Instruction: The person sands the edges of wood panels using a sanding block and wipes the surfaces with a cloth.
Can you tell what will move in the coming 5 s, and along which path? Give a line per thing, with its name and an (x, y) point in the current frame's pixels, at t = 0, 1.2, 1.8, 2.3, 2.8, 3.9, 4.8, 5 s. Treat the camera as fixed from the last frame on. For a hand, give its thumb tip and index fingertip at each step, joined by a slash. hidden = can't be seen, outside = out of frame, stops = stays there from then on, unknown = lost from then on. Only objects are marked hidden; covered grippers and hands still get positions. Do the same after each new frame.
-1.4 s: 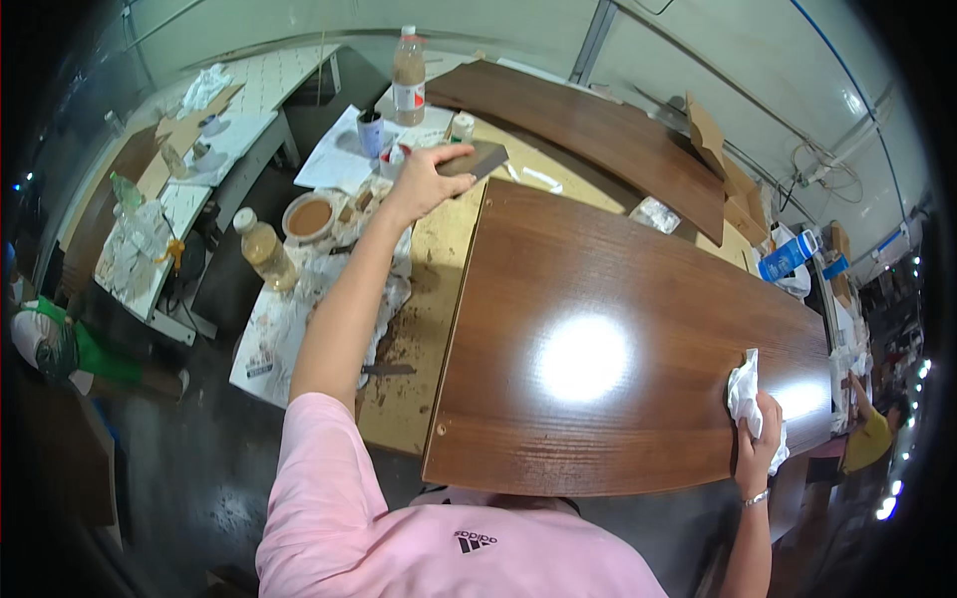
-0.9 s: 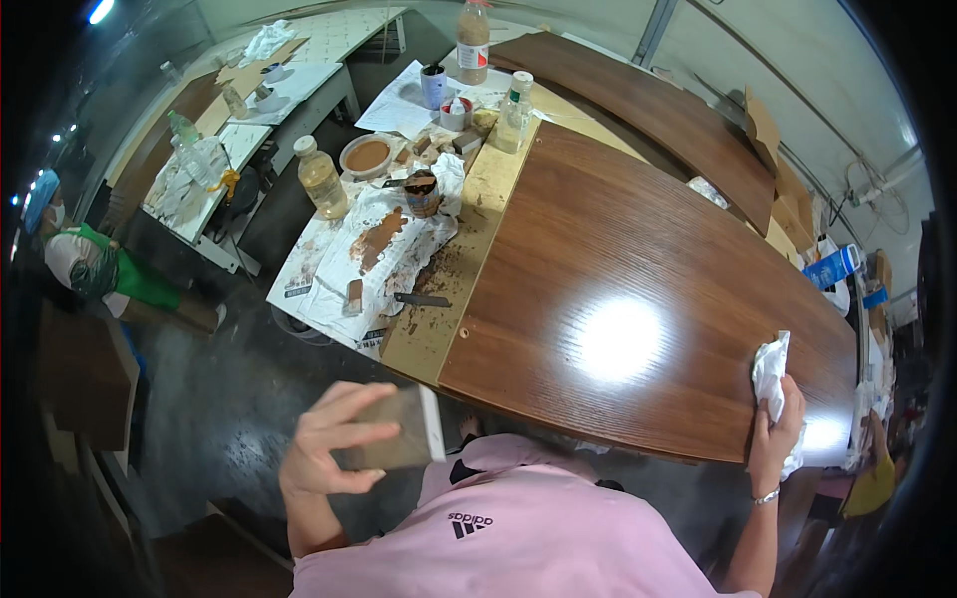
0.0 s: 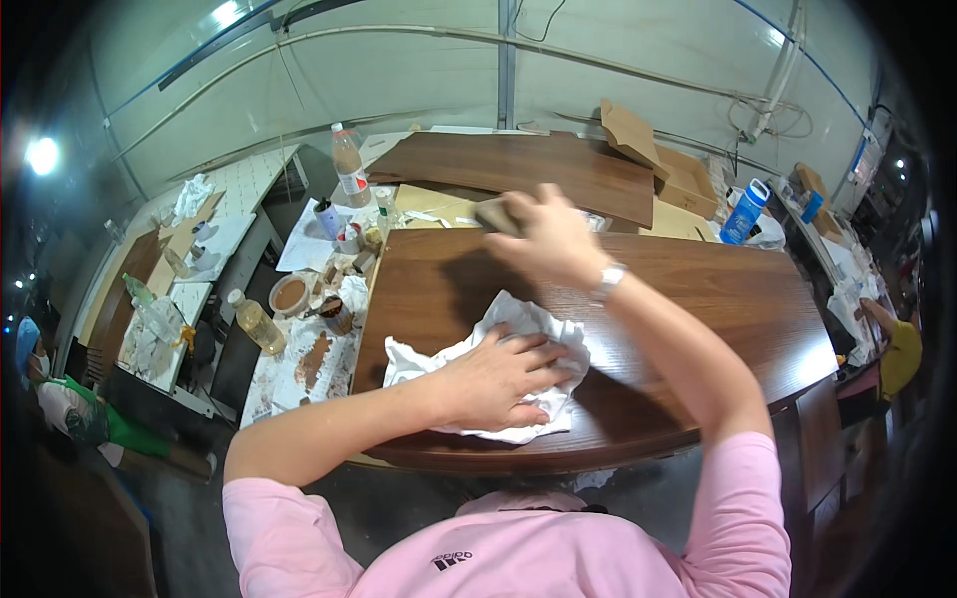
sanding block: (499, 218) (645, 229) (782, 248) (801, 284) (802, 381) (756, 406) (813, 372) (781, 381)
white cloth: (501, 366) (572, 305) (608, 300) (600, 298) (606, 290) (596, 285) (595, 281) (619, 286)
left hand: (542, 417)/(568, 375) (590, 332)/(603, 307) (616, 315)/(622, 286) (608, 302)/(613, 277) (614, 298)/(625, 273) (603, 288)/(614, 266) (598, 285)/(606, 266) (615, 277)/(619, 255)
right hand: (496, 242)/(512, 208) (648, 242)/(646, 232) (780, 259)/(782, 254) (800, 287)/(803, 288) (789, 407)/(808, 372) (734, 434)/(764, 390) (798, 385)/(819, 361) (758, 398)/(791, 365)

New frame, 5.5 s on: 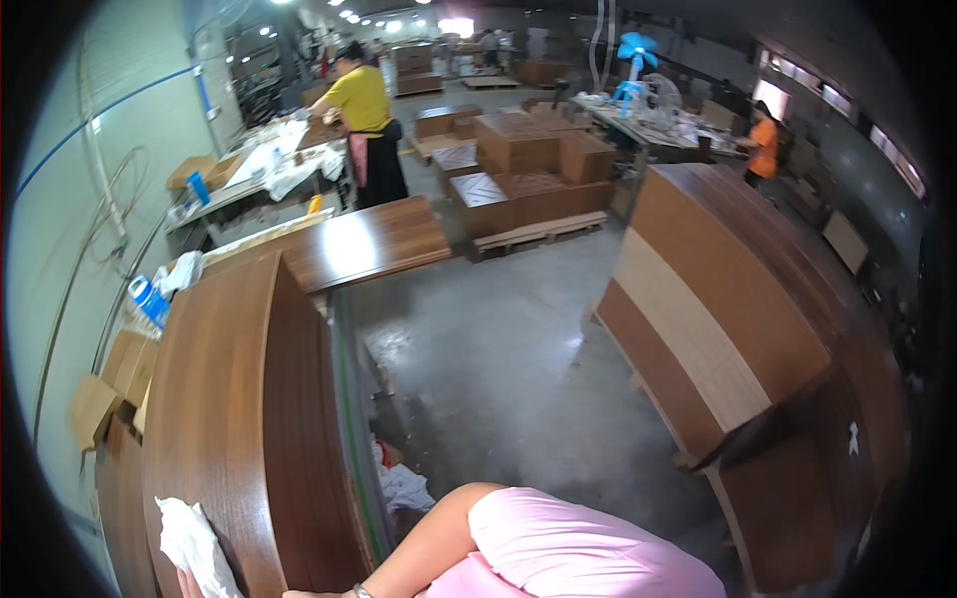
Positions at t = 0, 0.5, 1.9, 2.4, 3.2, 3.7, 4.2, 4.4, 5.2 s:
sanding block: (248, 499) outside hidden outside hidden hidden hidden hidden hidden
white cloth: (194, 547) hidden outside outside outside stops

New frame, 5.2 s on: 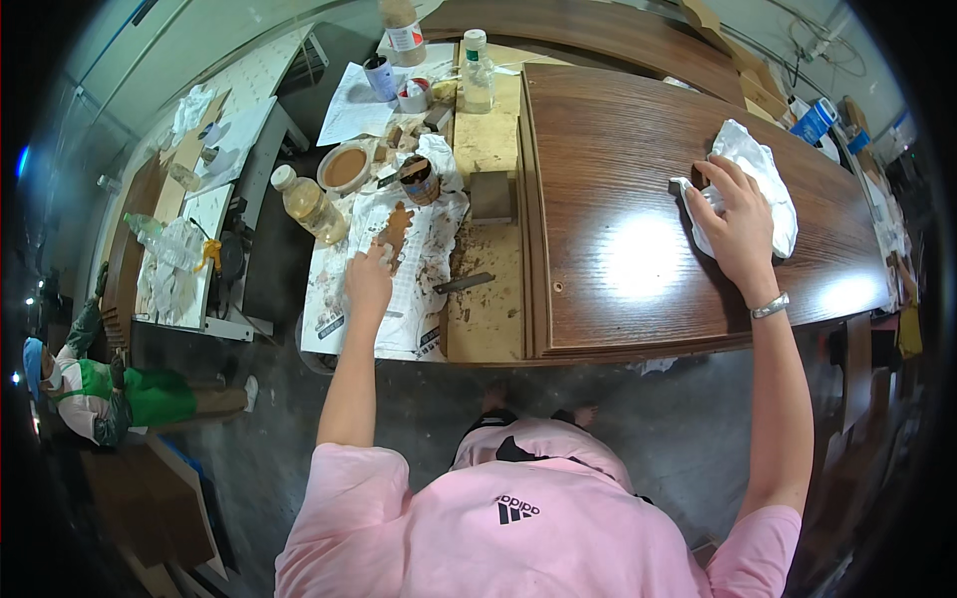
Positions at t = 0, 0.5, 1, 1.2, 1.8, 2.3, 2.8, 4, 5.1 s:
small brown-stained applicator strip: (384, 251) (384, 249) (383, 248) (380, 247) (383, 247) (381, 250) (475, 191) (532, 124) (526, 310)
left hand: (386, 269)/(381, 254) (385, 264)/(380, 245) (388, 259)/(380, 247) (382, 263)/(375, 244) (383, 264)/(380, 246) (383, 261)/(374, 245) (452, 217)/(452, 173) (507, 144)/(531, 111) (495, 343)/(511, 313)
right hand: (692, 194)/(705, 169) (694, 195)/(707, 170) (692, 194)/(705, 170) (693, 194)/(705, 171) (695, 197)/(707, 173) (695, 196)/(703, 170) (695, 200)/(705, 174) (697, 209)/(706, 181) (678, 190)/(687, 176)

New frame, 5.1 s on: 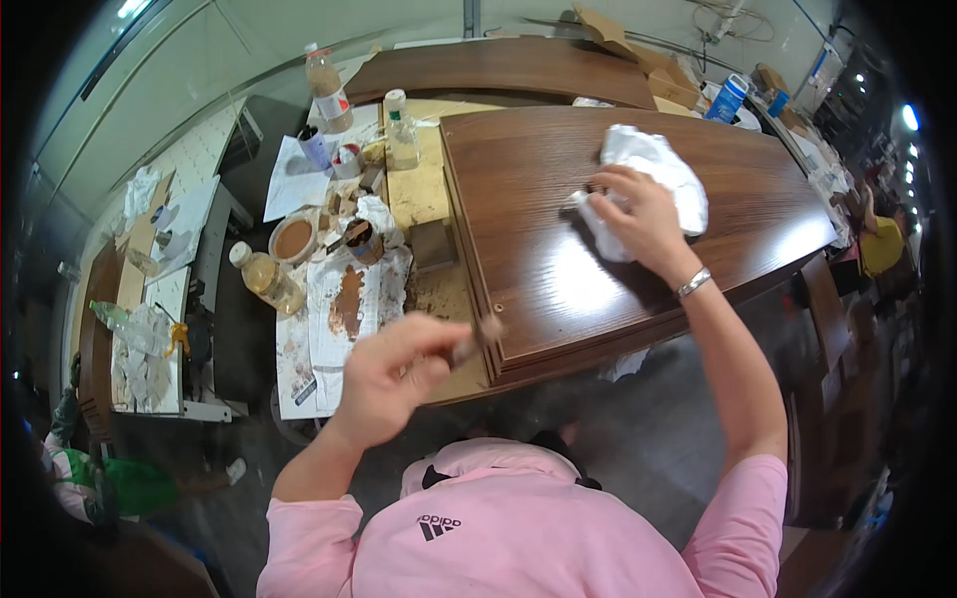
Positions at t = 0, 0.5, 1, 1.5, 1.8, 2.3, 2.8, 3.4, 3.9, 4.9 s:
white cloth: (648, 187) (606, 191) (532, 243) (514, 217) (395, 155) (451, 139) (438, 94) (417, 294) (403, 282) (596, 129)
small brown-stained applicator strip: (477, 338) (667, 217) (696, 209) (684, 216) (657, 210) (685, 226) (699, 228) (455, 115) (509, 105) (674, 115)
left hand: (450, 364)/(459, 338) (615, 217)/(615, 205) (526, 286)/(556, 260) (495, 267)/(511, 243) (402, 128)/(397, 117) (465, 157)/(469, 134) (425, 78)/(426, 69) (400, 302)/(397, 271) (383, 286)/(381, 259) (607, 156)/(604, 126)
right hand: (591, 200)/(598, 185) (661, 237)/(648, 197) (688, 209)/(684, 211) (670, 224)/(673, 220) (648, 219)/(650, 216) (673, 239)/(677, 225) (695, 242)/(693, 219) (457, 120)/(455, 109) (512, 111)/(508, 115) (677, 120)/(673, 119)

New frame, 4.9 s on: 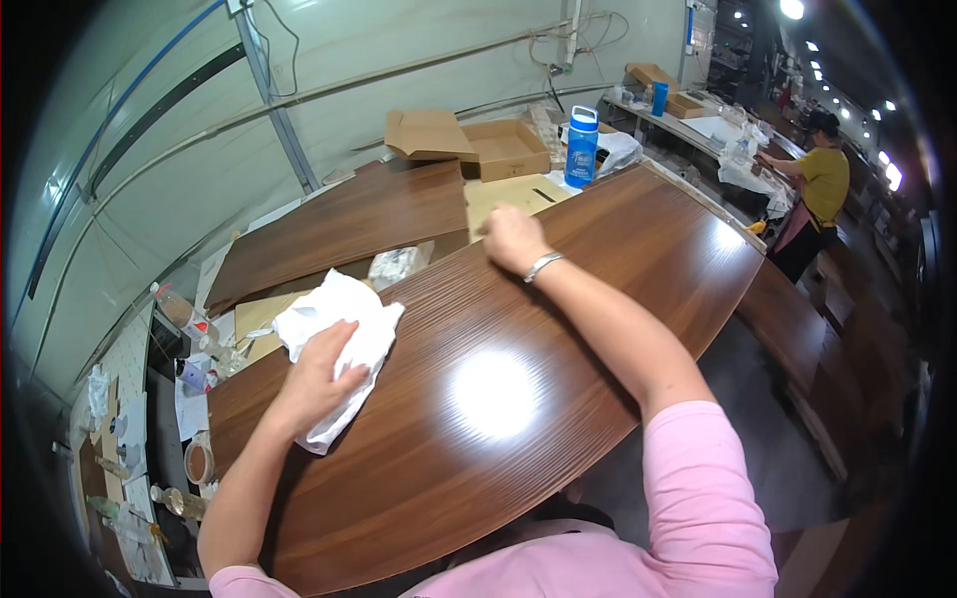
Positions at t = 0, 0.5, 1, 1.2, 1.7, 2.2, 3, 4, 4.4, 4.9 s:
white cloth: (341, 341) (383, 320) (369, 324) (367, 324) (357, 326) (355, 326) (347, 325) (463, 270) (547, 240) (626, 249)
small brown-stained applicator strip: (484, 229) (537, 215) (612, 181) (648, 168) (622, 178) (619, 178) (650, 179) (751, 264) (745, 259) (751, 248)
left hand: (358, 371)/(353, 329) (403, 357)/(397, 317) (385, 365)/(378, 325) (384, 360)/(376, 323) (375, 361)/(365, 324) (373, 360)/(363, 325) (363, 358)/(354, 324) (471, 302)/(469, 267) (557, 273)/(555, 243) (632, 293)/(636, 264)
right hand: (489, 234)/(487, 233) (548, 218)/(547, 213) (613, 185)/(620, 185) (647, 172)/(656, 174) (625, 179)/(621, 176) (622, 181)/(619, 180) (649, 183)/(639, 175) (754, 271)/(745, 257) (752, 269)/(742, 254) (754, 250)/(750, 234)

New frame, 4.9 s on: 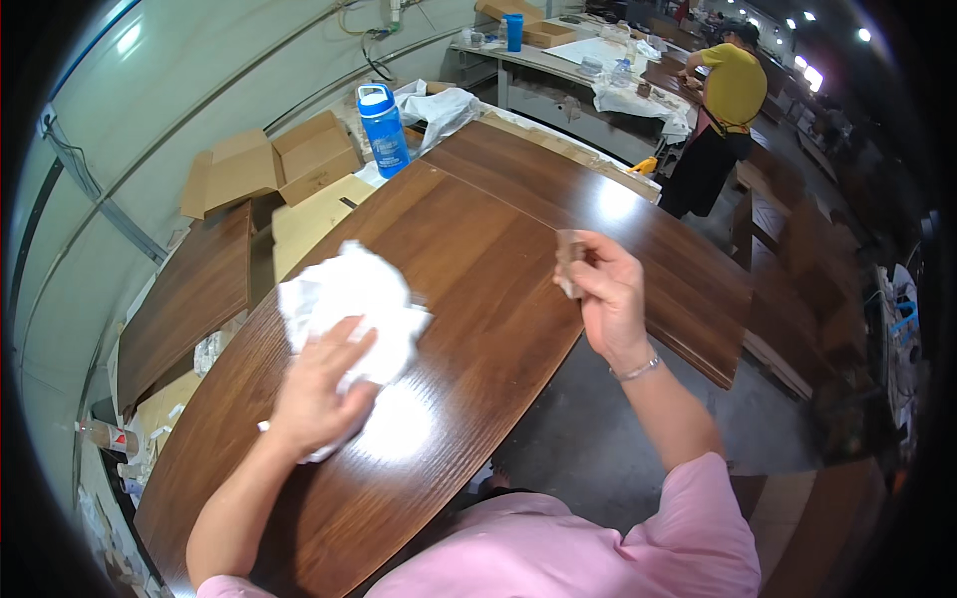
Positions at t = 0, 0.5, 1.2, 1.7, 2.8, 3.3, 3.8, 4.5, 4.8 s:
white cloth: (351, 326) (474, 208) (521, 253) (564, 243) (365, 326) (359, 315) (474, 216) (326, 365) (326, 365)
small brown-stained applicator strip: (568, 263) (683, 370) (652, 347) (631, 244) (426, 188) (538, 246) (584, 210) (589, 242) (399, 460)
left hand: (369, 387)/(373, 339) (510, 230)/(507, 200) (555, 288)/(526, 234) (599, 270)/(582, 219) (396, 352)/(376, 316) (391, 345)/(371, 308) (486, 240)/(496, 203) (250, 529)/(202, 497) outside
right hand: (572, 267)/(566, 236) (692, 368)/(691, 346) (660, 344)/(653, 325) (635, 237)/(626, 226) (433, 194)/(422, 185) (545, 248)/(533, 240) (598, 202)/(571, 191) (612, 235)/(575, 217) (410, 474)/(367, 427)

